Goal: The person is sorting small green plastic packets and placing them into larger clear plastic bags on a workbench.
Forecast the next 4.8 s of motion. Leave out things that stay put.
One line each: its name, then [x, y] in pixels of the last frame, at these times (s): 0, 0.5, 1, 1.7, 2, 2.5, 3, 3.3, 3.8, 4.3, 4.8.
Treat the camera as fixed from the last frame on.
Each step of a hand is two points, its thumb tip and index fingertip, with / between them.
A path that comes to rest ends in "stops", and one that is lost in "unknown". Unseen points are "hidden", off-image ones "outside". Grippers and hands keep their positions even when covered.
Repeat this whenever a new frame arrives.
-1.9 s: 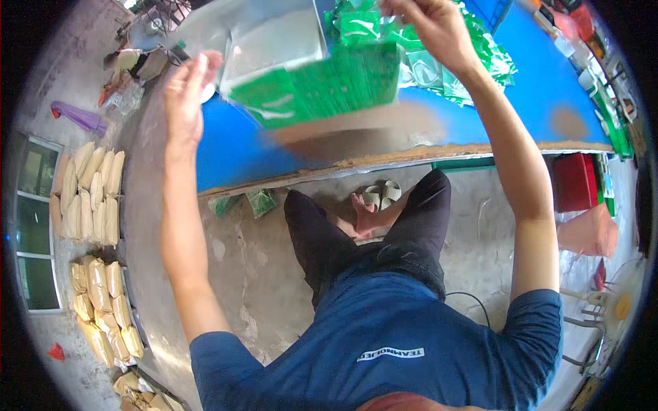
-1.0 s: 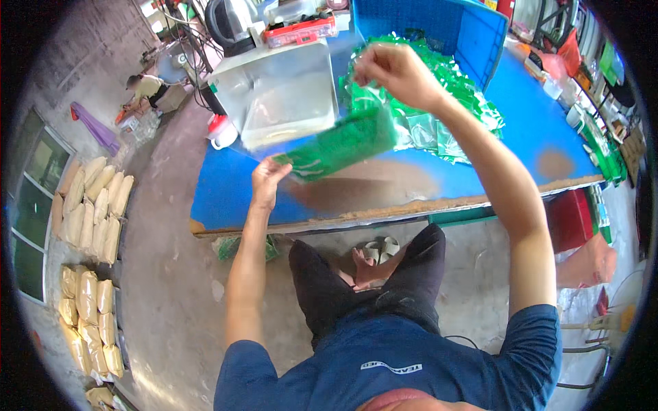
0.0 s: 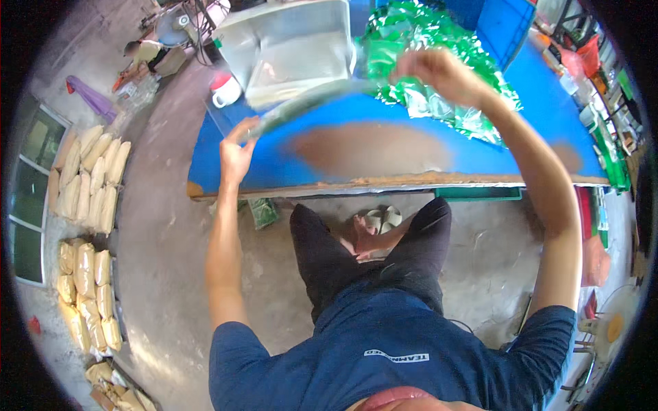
large clear plastic bag with green packets: [314, 101] [331, 154] [333, 152] [275, 154] [261, 156] stops
stack of small green packets: hidden hidden hidden hidden hidden [346, 183] [375, 226] [338, 192] [343, 188] [349, 192] [361, 188]
heap of loose green packets: [437, 67] [437, 67] [437, 67] [433, 94] [428, 99] stops
left hand: [254, 137]/[257, 125] [306, 149]/[303, 120] [332, 136]/[330, 112] [268, 147]/[274, 120] [339, 201]/[343, 212] [346, 201]/[347, 195] [353, 220]/[355, 212] [337, 210]/[329, 197] [356, 207]/[356, 195] stops
right hand: [408, 68]/[402, 76] [408, 174]/[406, 166] [425, 140]/[426, 111] [403, 111]/[420, 86] [383, 186]/[394, 155] [372, 186]/[370, 175] [391, 197]/[389, 185] [372, 161]/[368, 142] [353, 154]/[349, 149] [414, 159]/[424, 140] [402, 152]/[412, 134]

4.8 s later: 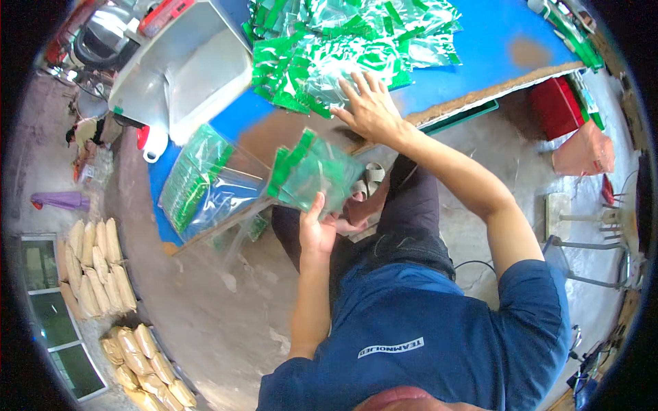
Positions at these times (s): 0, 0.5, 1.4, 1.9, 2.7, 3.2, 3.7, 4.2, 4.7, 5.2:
stack of small green packets: [314, 175] [302, 182] [309, 176] [298, 189] [282, 216] [289, 197] [292, 212] [289, 204] [295, 192] [297, 196]
left hand: [315, 197]/[314, 185] [313, 205]/[309, 189] [319, 205]/[320, 182] [306, 213]/[308, 189] [291, 240]/[285, 219] [298, 224]/[296, 202] [310, 233]/[299, 208] [308, 233]/[296, 207] [304, 216]/[303, 196] [305, 217]/[302, 199]
right hand: [337, 119]/[340, 94] [329, 123]/[324, 103] [348, 137]/[348, 129] [328, 152]/[330, 155] [302, 172]/[300, 146] [307, 117]/[305, 93] [349, 164]/[326, 142] [328, 165]/[311, 125] [324, 121]/[319, 100] [320, 119]/[313, 91]

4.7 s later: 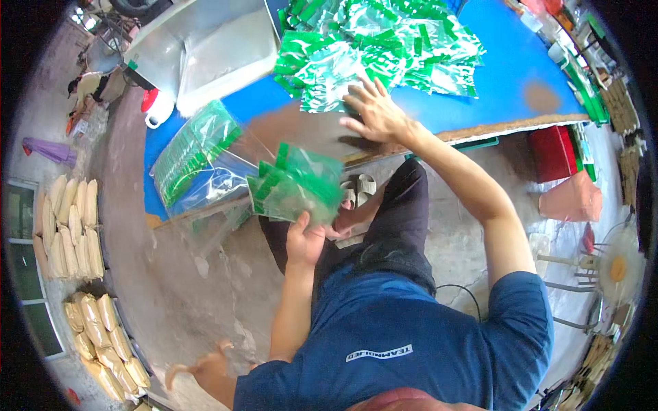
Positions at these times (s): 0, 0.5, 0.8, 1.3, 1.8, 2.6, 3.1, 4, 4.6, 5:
stack of small green packets: [298, 187] [298, 192] [297, 183] [299, 186] [305, 188] [299, 179] [304, 194] [265, 221] [301, 180] [299, 190]
single clear-faced packet with green strip: hidden hidden hidden hidden hidden hidden hidden [361, 92] [362, 90] [275, 103]
left hand: [303, 213]/[304, 192] [302, 213]/[302, 195] [299, 212]/[299, 193] [295, 220]/[304, 194] [302, 211]/[309, 192] [293, 210]/[300, 188] [293, 223]/[309, 198] [250, 241]/[260, 212] [292, 218]/[300, 193] [292, 220]/[301, 196]
right hand: [342, 124]/[341, 102] [336, 120]/[335, 92] [345, 122]/[349, 96] [342, 149]/[339, 154] [334, 154]/[335, 144] [338, 86]/[352, 74] [373, 92]/[373, 85] [331, 176]/[318, 130] [348, 124]/[351, 110] [356, 126]/[370, 87]

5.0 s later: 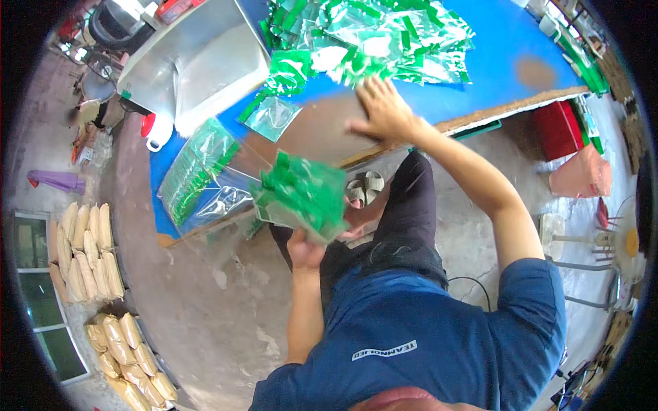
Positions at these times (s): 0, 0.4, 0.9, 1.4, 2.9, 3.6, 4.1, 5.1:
stack of small green packets: [300, 195] [305, 186] [316, 113] [312, 115] [332, 173] [316, 108] [320, 121] [338, 106]
left hand: [296, 226]/[304, 201] [298, 225]/[307, 196] [329, 146]/[302, 104] [325, 132]/[290, 90] [283, 188]/[287, 148] [250, 158]/[231, 134] [282, 96]/[291, 98] [213, 226]/[208, 215]
right hand: [349, 125]/[359, 84] [340, 154]/[333, 160] [338, 150]/[342, 98] [328, 145]/[330, 95] [352, 177]/[346, 130] [333, 135]/[352, 57] [332, 140]/[340, 87] [349, 110]/[357, 79]

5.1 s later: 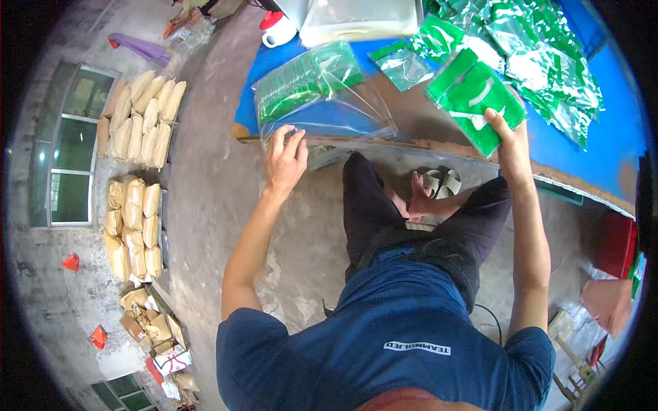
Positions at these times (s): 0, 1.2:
large clear plastic bag with green packets: [317, 101] [347, 101]
stack of small green packets: [475, 100] [352, 89]
left hand: [298, 143]/[300, 130] [409, 106]/[403, 93]
right hand: [486, 109]/[499, 87] [353, 80]/[345, 86]

